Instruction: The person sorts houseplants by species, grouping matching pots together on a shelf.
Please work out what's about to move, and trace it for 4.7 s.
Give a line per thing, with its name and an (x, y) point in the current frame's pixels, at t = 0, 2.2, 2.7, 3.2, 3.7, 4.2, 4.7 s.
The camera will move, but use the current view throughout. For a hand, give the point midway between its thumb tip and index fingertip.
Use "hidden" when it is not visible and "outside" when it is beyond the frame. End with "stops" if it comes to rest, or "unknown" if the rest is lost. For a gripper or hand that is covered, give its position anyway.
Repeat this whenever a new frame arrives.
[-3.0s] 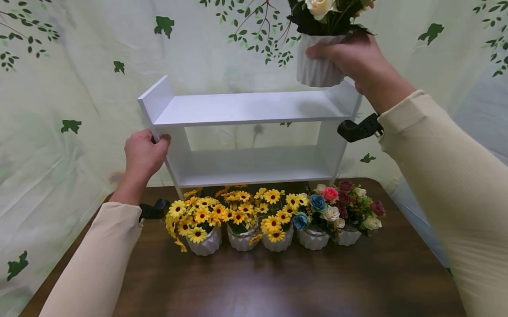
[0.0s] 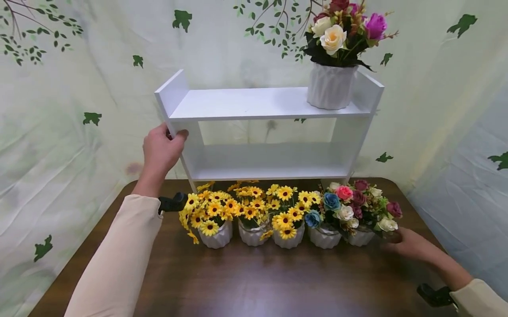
twine-tied pot of burgundy and cream roses: (368, 215) hidden (412, 161) (359, 135) (327, 129) (287, 77) (266, 49)

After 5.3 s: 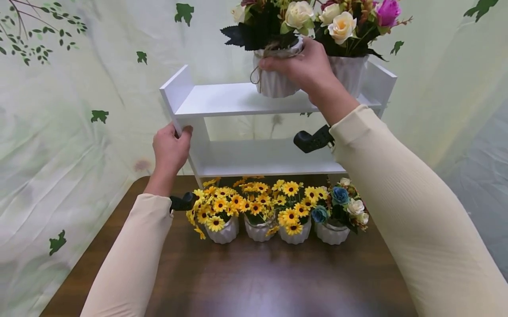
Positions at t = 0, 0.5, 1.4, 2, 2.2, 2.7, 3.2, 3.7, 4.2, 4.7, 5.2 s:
right hand: (262, 58) (263, 62) (267, 64) (266, 60) (268, 59) (265, 60) (273, 67) (342, 113) (406, 183) (372, 221) (333, 215)

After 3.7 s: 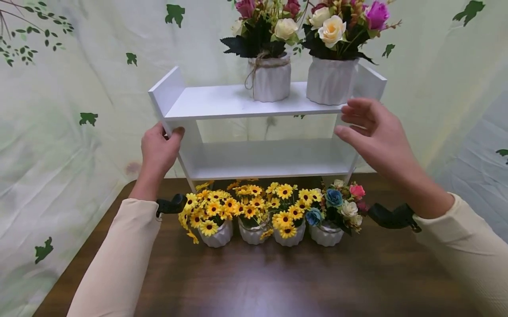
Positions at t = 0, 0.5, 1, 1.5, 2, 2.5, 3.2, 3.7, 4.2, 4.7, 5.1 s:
white pot of blue, pink and cream roses: (333, 215) (333, 215) (333, 215) (333, 215) (333, 217) (333, 216) (368, 212) (379, 197) (392, 179) (351, 140) (317, 116)
right hand: (333, 116) (397, 185) (365, 222) (326, 217) (317, 219) (319, 217) (353, 213) unknown

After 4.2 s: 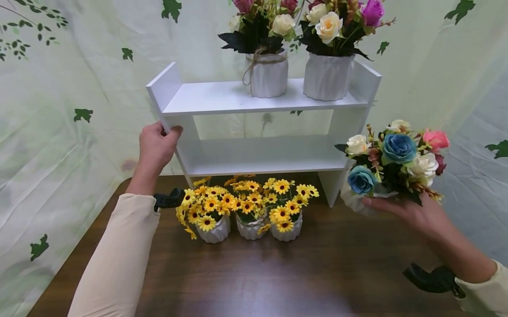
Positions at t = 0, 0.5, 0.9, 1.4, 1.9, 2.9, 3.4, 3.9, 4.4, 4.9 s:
white pot of blue, pink and cream roses: (387, 172) (349, 134) (316, 110) (240, 73) (191, 49) (201, 48) stops
right hand: (363, 175) (323, 147) (293, 129) (228, 98) (183, 73) (199, 65) (201, 69) (294, 178) (307, 227) (279, 214)

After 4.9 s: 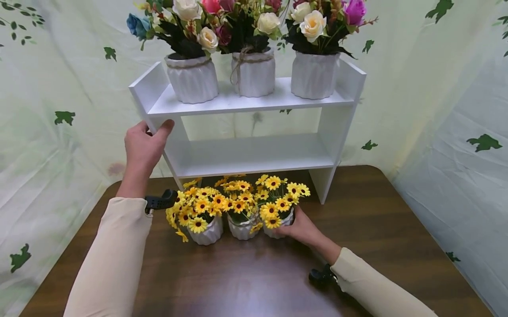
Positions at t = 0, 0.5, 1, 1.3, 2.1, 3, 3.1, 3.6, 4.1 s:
white pot of yellow daisies: (278, 207) (279, 206) (303, 202) (323, 200) hidden (318, 146) (316, 145) (309, 138) (308, 136)
right hand: (270, 213) (270, 211) (296, 207) (315, 210) unknown

